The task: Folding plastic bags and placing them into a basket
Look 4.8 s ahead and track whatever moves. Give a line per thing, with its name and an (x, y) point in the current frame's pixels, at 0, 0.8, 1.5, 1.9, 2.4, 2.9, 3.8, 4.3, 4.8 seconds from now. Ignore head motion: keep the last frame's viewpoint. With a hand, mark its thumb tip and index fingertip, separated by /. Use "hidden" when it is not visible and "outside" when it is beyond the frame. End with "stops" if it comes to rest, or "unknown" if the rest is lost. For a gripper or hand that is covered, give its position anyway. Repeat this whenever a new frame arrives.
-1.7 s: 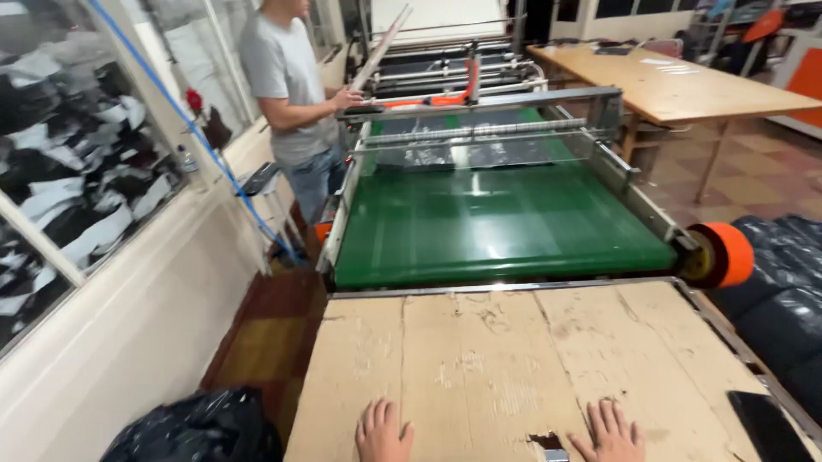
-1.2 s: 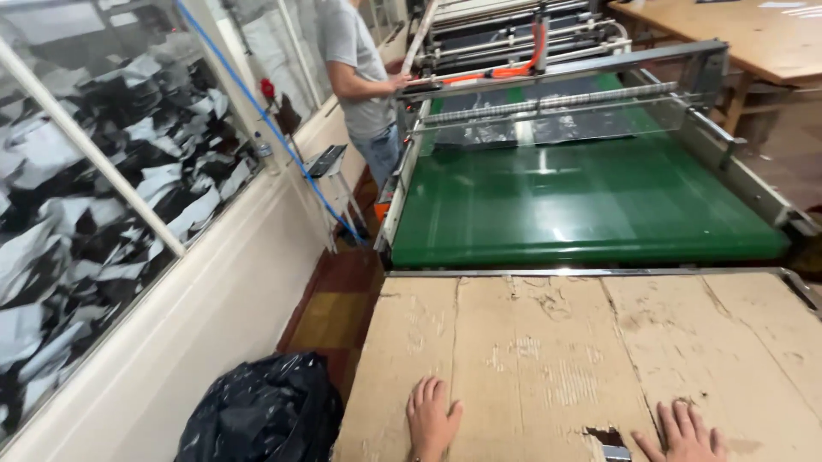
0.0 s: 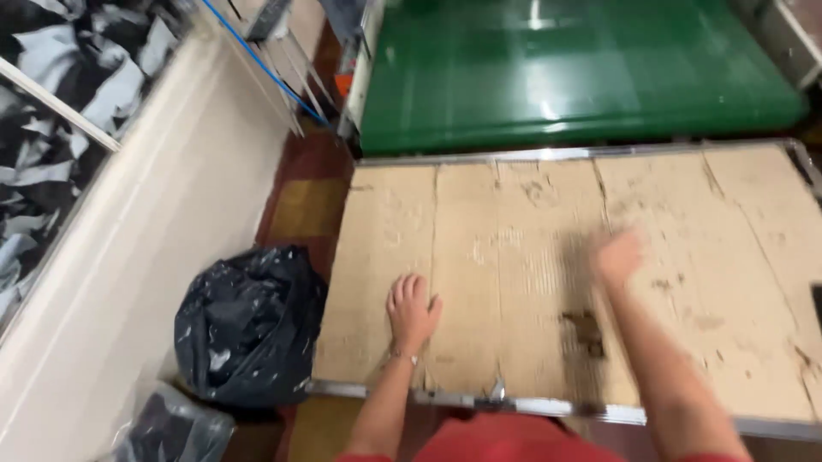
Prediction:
dark gray plastic bag: outside outside outside outside outside outside (484, 30) (419, 127) (334, 304)
dark gray plastic bag: outside outside outside outside outside outside (639, 84) (693, 223) (693, 223)
left hand: (438, 300)/(424, 281) (437, 311)/(423, 290) (439, 308)/(425, 288) (439, 308)/(427, 289) (437, 303)/(426, 288) (460, 227)/(461, 228) (434, 174)/(445, 178) (428, 306)/(423, 301) (391, 324)/(376, 299)
right hand: (595, 234)/(623, 232) outside (628, 307)/(664, 289) (631, 309)/(666, 292) (644, 297)/(648, 290) (631, 221)/(614, 221) (623, 167)/(617, 179) (575, 372)/(577, 372) (535, 412)/(542, 400)

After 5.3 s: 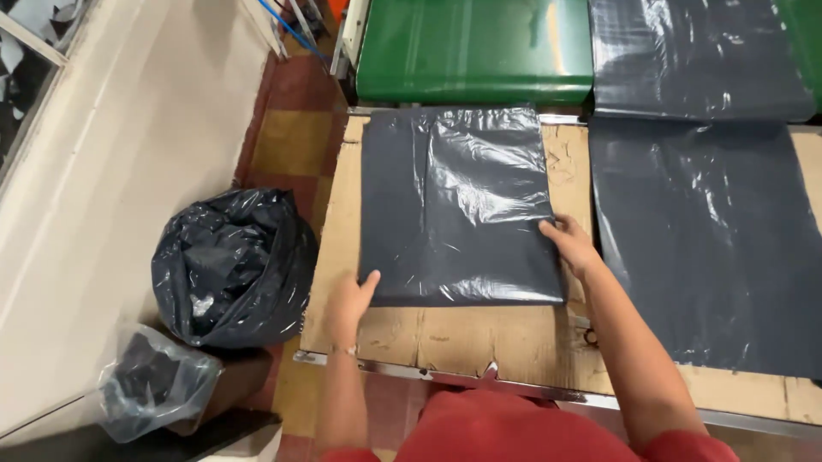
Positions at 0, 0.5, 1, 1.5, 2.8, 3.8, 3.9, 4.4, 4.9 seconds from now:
dark gray plastic bag: (460, 208) (452, 217) (450, 208) (462, 220) (455, 281) (453, 288) stops
dark gray plastic bag: (704, 186) (704, 186) (704, 186) (704, 186) (704, 186) (704, 186) (704, 186) (695, 195) (722, 365)
left hand: (381, 275)/(360, 280) (405, 290)/(382, 277) (449, 252)/(446, 218) (406, 188)/(424, 192) (393, 333)/(385, 329) (549, 326)/(568, 284) (603, 347)/(630, 299) (646, 309)/(653, 290) outside
right hand: (532, 221)/(550, 215) (516, 300)/(527, 265) (448, 251)/(444, 220) (518, 152)/(522, 141) (440, 333)/(442, 288) (629, 355)/(656, 325) (636, 344)/(655, 325) (629, 376)/(628, 371) outside

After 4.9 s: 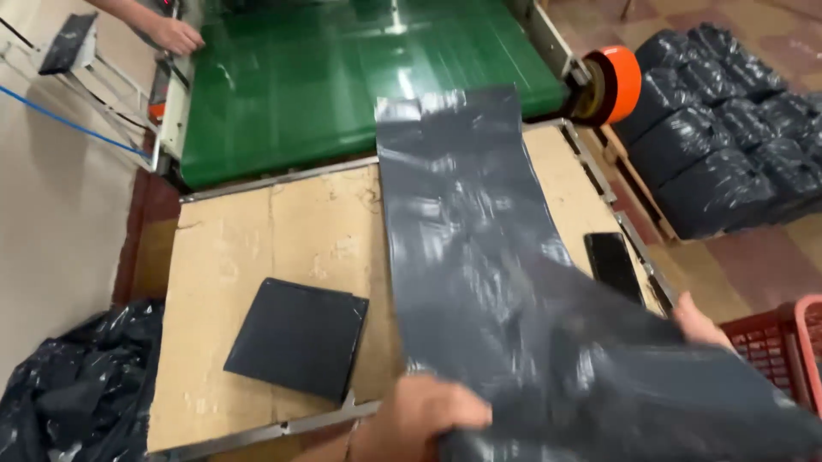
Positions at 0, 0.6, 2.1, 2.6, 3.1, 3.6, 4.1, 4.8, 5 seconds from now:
dark gray plastic bag: (501, 308) (477, 254) (474, 299) (480, 290) (522, 308) (536, 311) (430, 282) (313, 323) (314, 318)
left hand: (459, 441)/(485, 425) (383, 169)/(380, 183) (393, 261)/(383, 256) (426, 354)/(420, 352) (471, 251)/(468, 274) (506, 258)/(493, 253) (330, 294)/(311, 281) (262, 321)/(224, 301) (277, 327)/(239, 306)
right hand: (761, 431)/(729, 415) (539, 178)/(544, 180) (553, 324)/(543, 309) (465, 360)/(453, 319) (543, 342)/(530, 345) (558, 339)/(546, 338) (423, 298)/(426, 277) (297, 378)/(283, 345) (285, 410)/(253, 376)

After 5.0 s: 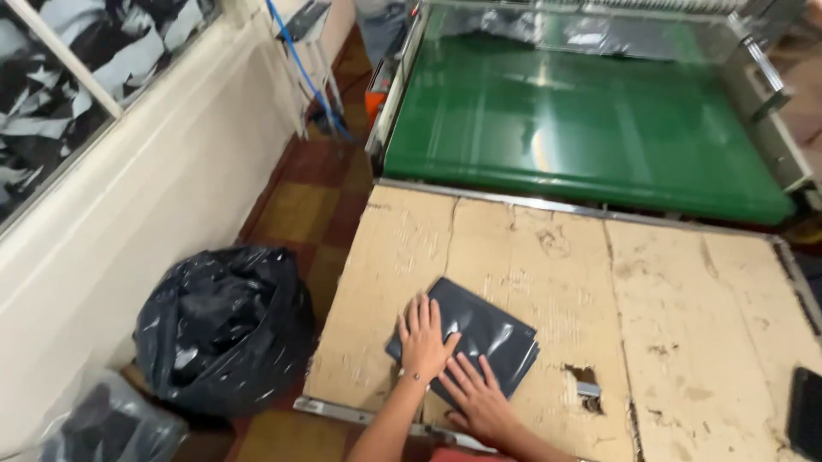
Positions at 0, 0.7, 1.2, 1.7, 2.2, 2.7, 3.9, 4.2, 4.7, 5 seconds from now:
dark gray plastic bag: (460, 344) (477, 364) (676, 457) outside outside outside outside outside hidden hidden
dark gray plastic bag: (471, 336) (484, 361) (678, 450) outside outside outside outside outside hidden hidden
left hand: (460, 333)/(433, 299) (473, 346)/(471, 330) (672, 402)/(627, 332) outside outside outside outside outside (474, 374)/(468, 357) (421, 306)/(418, 309)
right hand: (446, 417)/(438, 373) (508, 361)/(516, 302) outside/(746, 455) outside outside outside outside outside (646, 387)/(671, 365) (638, 391)/(663, 371)

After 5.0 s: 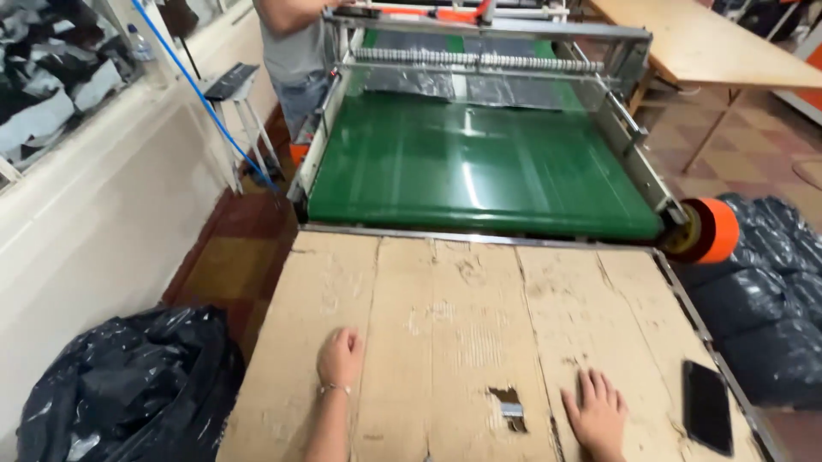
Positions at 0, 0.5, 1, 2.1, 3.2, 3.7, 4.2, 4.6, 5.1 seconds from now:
right hand: (562, 390)/(581, 369) (563, 394)/(583, 371) (560, 374)/(578, 352) (561, 383)/(577, 362) stops

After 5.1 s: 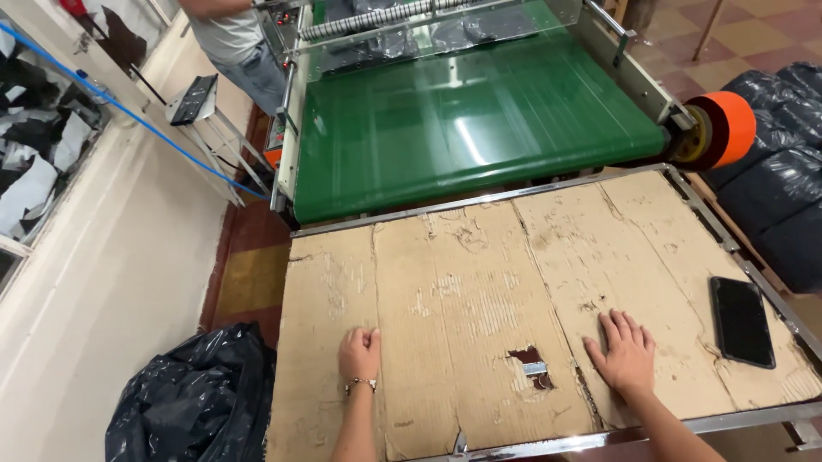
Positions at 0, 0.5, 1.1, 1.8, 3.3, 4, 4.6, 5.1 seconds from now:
left hand: (376, 331)/(369, 342) (375, 330)/(369, 340) (375, 329)/(368, 341) (390, 350)/(375, 346) (454, 357)/(445, 365) (453, 353)/(445, 361) (409, 239)/(405, 248) (386, 214)/(396, 220)
right hand: (585, 337)/(601, 313) (584, 336)/(600, 311) (584, 335)/(601, 310) (583, 336)/(599, 311) (566, 320)/(574, 303) (566, 319)/(573, 302) (563, 213)/(561, 216) (558, 182)/(547, 184)

